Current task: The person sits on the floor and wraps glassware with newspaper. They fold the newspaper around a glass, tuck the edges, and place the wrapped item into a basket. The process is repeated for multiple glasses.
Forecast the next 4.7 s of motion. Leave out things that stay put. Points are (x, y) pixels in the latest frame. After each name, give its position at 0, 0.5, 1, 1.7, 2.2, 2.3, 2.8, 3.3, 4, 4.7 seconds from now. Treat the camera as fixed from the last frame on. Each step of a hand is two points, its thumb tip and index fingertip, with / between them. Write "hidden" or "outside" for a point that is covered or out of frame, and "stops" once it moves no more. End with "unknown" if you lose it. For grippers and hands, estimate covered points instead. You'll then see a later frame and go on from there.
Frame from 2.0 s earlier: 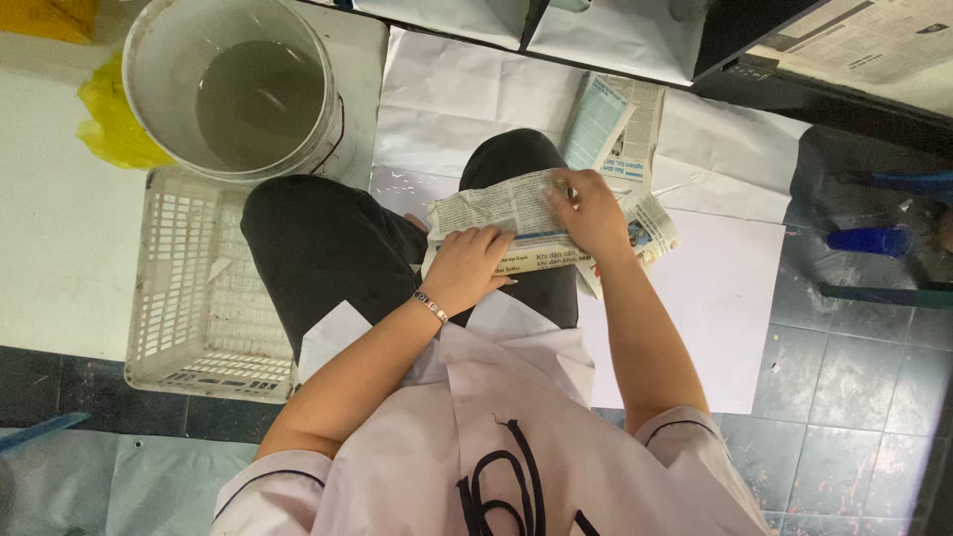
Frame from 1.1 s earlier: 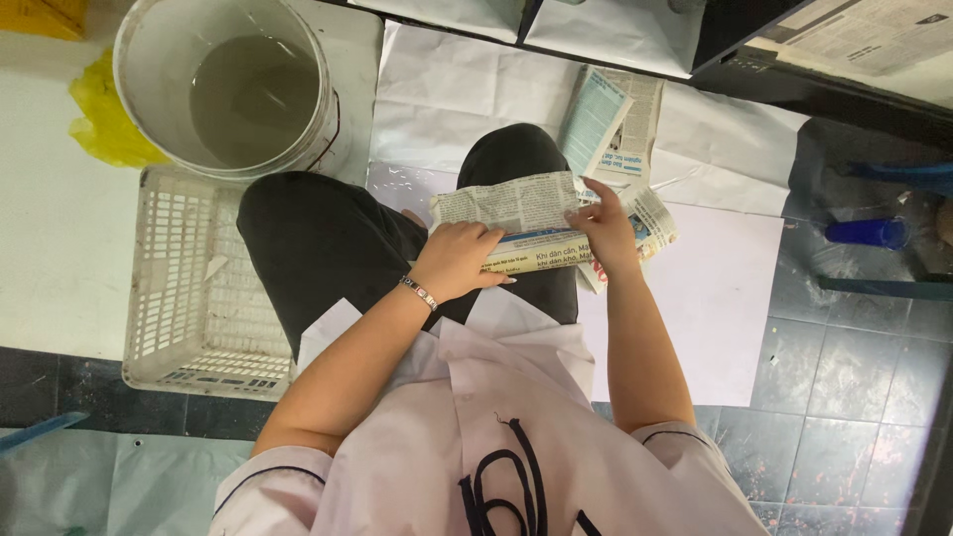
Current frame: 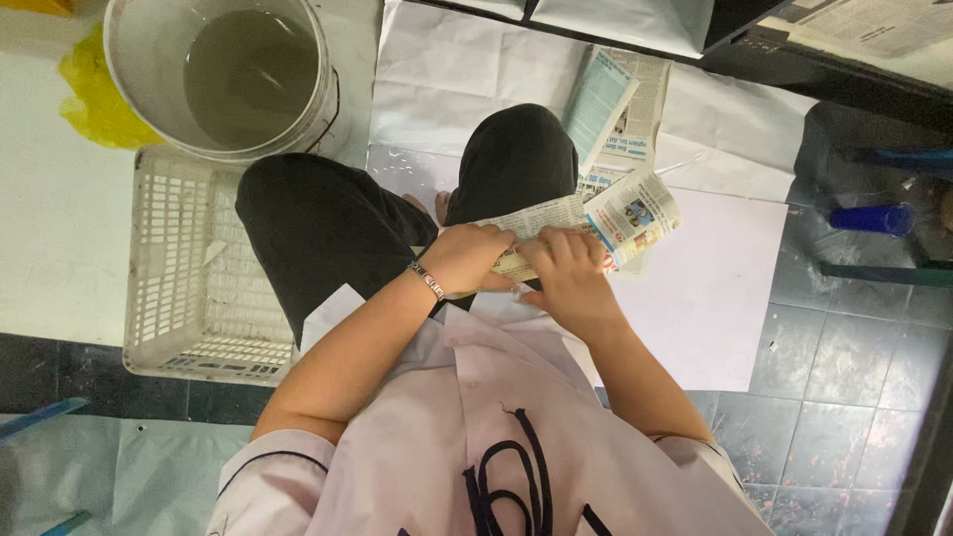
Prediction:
newspaper-wrapped glass: (517, 243) (494, 245) (487, 236) (421, 208) (491, 291) (492, 308) (495, 318) (462, 227) (400, 237) (403, 230)
left hand: (512, 289)/(505, 250) (484, 303)/(459, 311) (506, 287)/(501, 262) (476, 250)/(468, 212) (499, 315)/(478, 248) (507, 321)/(483, 261) (507, 319)/(495, 271) (478, 255)/(500, 234) (355, 207)/(418, 200) (370, 206)/(430, 202)
right hand: (526, 300)/(525, 248) (505, 270)/(506, 225) (503, 269)/(512, 214) (466, 271)/(475, 222) (527, 332)/(538, 312) (519, 339)/(531, 312) (530, 374)/(548, 329) (498, 250)/(519, 171) (492, 316)/(501, 272) (462, 316)/(457, 288)

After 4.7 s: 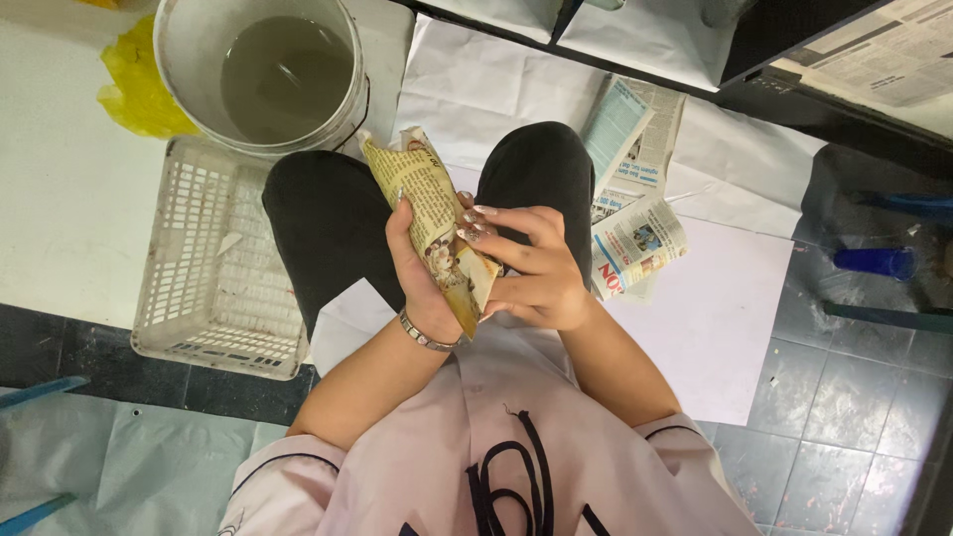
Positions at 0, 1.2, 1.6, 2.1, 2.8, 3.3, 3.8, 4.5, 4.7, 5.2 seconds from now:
newspaper-wrapped glass: (432, 228) (435, 227) (452, 219) (418, 210) (402, 201) (415, 185) (441, 197) (505, 306) (500, 291) (502, 284)
left hand: (400, 203)/(458, 202) (405, 204)/(459, 198) (427, 184)/(479, 196) (389, 186)/(444, 185) (399, 197)/(449, 186) (421, 192)/(463, 182) (511, 265)/(510, 213) (518, 292)/(501, 244) (520, 291)/(500, 241) (527, 299)/(501, 245)
right hand: (484, 315)/(481, 288) (488, 286)/(466, 247) (506, 257)/(480, 266) (460, 311)/(469, 236) (489, 257)/(494, 236) (494, 260)/(523, 201) (506, 271)/(530, 199) (536, 353)/(570, 313) (521, 355)/(548, 287) (500, 346)/(525, 294)

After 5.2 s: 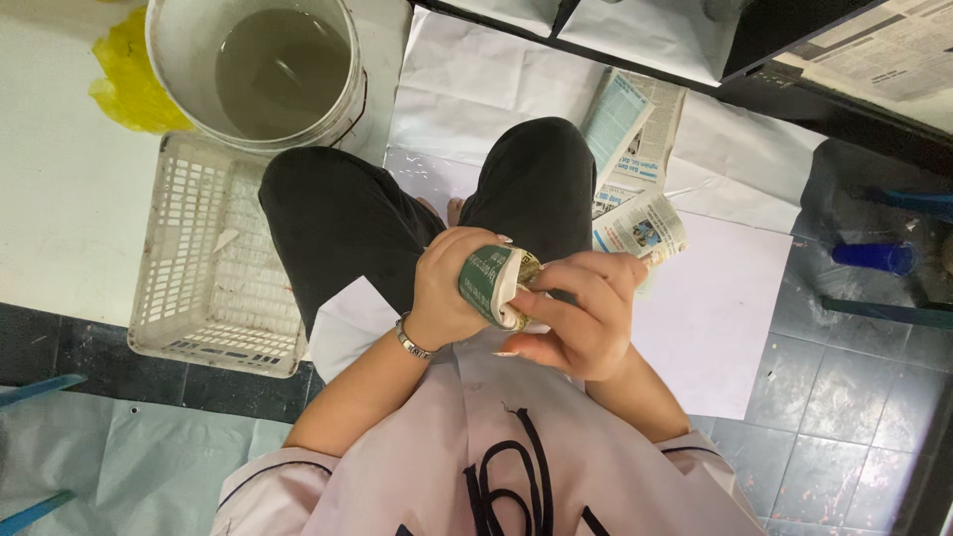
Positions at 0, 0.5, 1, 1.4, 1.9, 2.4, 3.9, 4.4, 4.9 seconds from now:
newspaper-wrapped glass: (499, 284) (507, 294) (524, 305) (499, 258) (493, 258) (493, 256) (507, 254) (481, 259) (476, 267)
left hand: (524, 299)/(498, 244) (520, 327)/(508, 256) (528, 325)/(531, 290) (513, 287)/(484, 226) (523, 283)/(482, 231) (523, 281)/(474, 229) (506, 266)/(491, 219) (413, 229)/(458, 226) (424, 231)/(474, 240)
right hand: (496, 347)/(521, 294) (541, 319)/(543, 246) (552, 322)/(499, 298) (512, 299)/(537, 262) (506, 302)/(517, 274) (513, 307)/(525, 272) (500, 249)/(498, 210) (526, 231)/(514, 219) (517, 230)/(501, 230)

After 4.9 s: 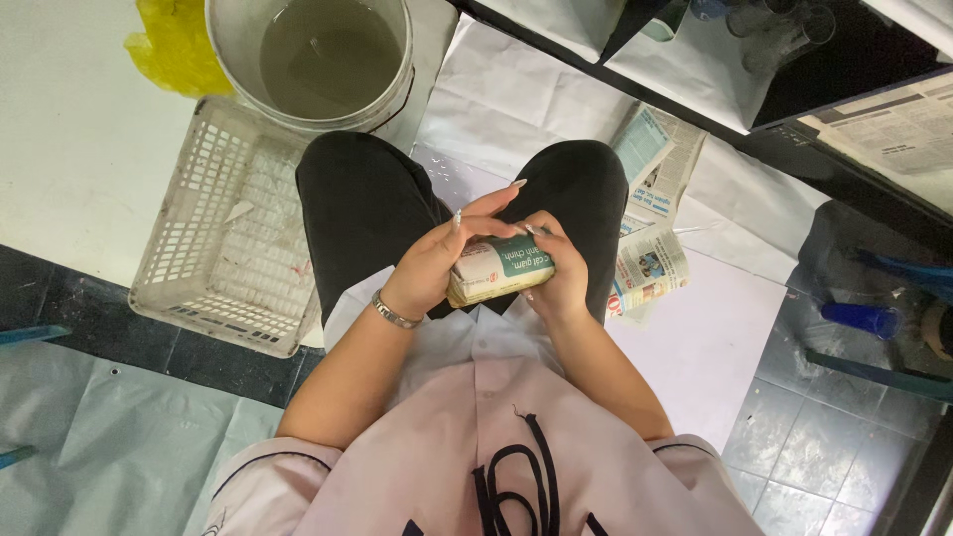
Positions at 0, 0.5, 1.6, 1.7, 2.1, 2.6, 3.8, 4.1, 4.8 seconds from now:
newspaper-wrapped glass: (500, 266) (499, 248) (317, 294) (267, 290) (304, 291) (320, 286) (306, 261) (306, 261) hidden
left hand: (461, 223)/(507, 239) (487, 278)/(469, 221) (340, 323)/(321, 307) (298, 304)/(279, 305) (311, 307)/(297, 299) (331, 301)/(311, 286) (306, 274)/(299, 273) (278, 264)/(278, 260) (366, 225)/(351, 200)
right hand: (544, 236)/(526, 234) (545, 224)/(529, 226) (352, 271)/(340, 246) (360, 234)/(354, 212) (414, 181)/(412, 167) (418, 191)/(417, 181) (392, 229)/(381, 211) (419, 219)/(417, 198) (648, 170)/(643, 159)

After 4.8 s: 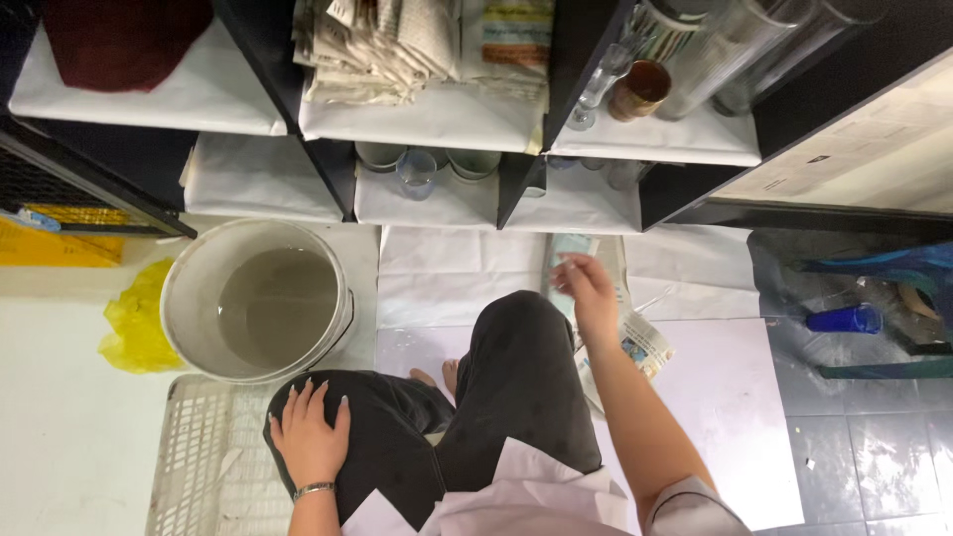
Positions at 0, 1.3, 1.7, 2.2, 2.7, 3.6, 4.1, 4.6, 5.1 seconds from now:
folded newspaper sheet with blue headline: hidden hidden hidden hidden hidden (484, 0) outside outside (566, 84)
left hand: (343, 402)/(324, 383) (331, 399)/(330, 386) (332, 400)/(332, 388) (324, 401)/(323, 389) (320, 399)/(322, 390) (322, 404)/(324, 394) (325, 404)/(325, 395) (323, 407)/(324, 397) (313, 398)/(312, 389)
right hand: (567, 266)/(560, 258) (631, 96)/(637, 91) (617, 87)/(668, 41) (521, 157)/(530, 140) (513, 67)/(514, 53) (502, 23)/(506, 10) (448, 31)/outside (491, 39)/outside (530, 193)/(565, 158)

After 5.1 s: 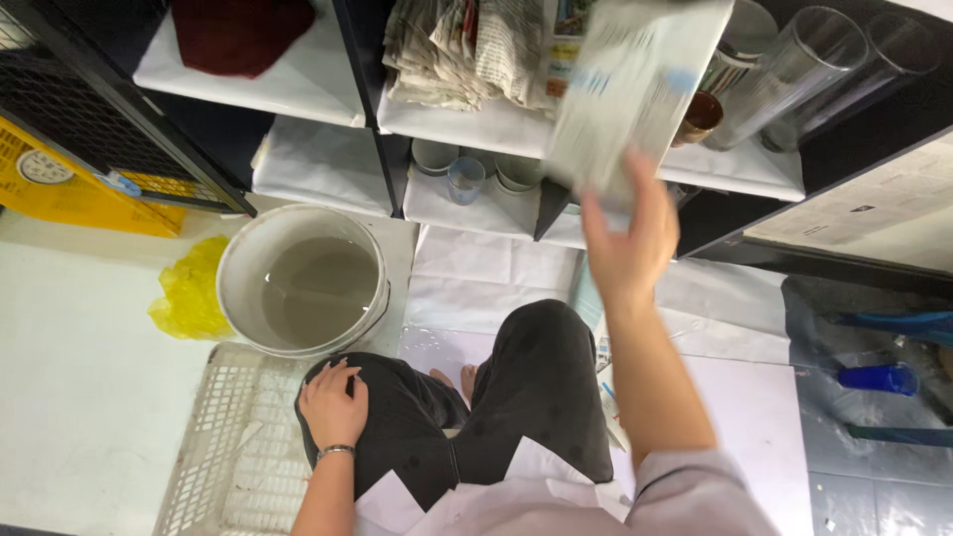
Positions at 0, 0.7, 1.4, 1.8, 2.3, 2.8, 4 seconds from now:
folded newspaper sheet with blue headline: (637, 97) (466, 335) (503, 350) (460, 357) (427, 332) (459, 341) (430, 359)
left hand: (357, 377)/(356, 368) (437, 360)/(456, 342) (434, 363)/(441, 361) (404, 350)/(411, 341) (337, 368)/(351, 353) (396, 357)/(411, 342) (423, 399)/(428, 376)
right hand: (590, 196)/(629, 165) (507, 414)/(507, 350) (544, 331)/(523, 316) (530, 358)/(548, 326) (511, 356)/(507, 322) (503, 376)/(495, 359) (483, 384)/(471, 321)

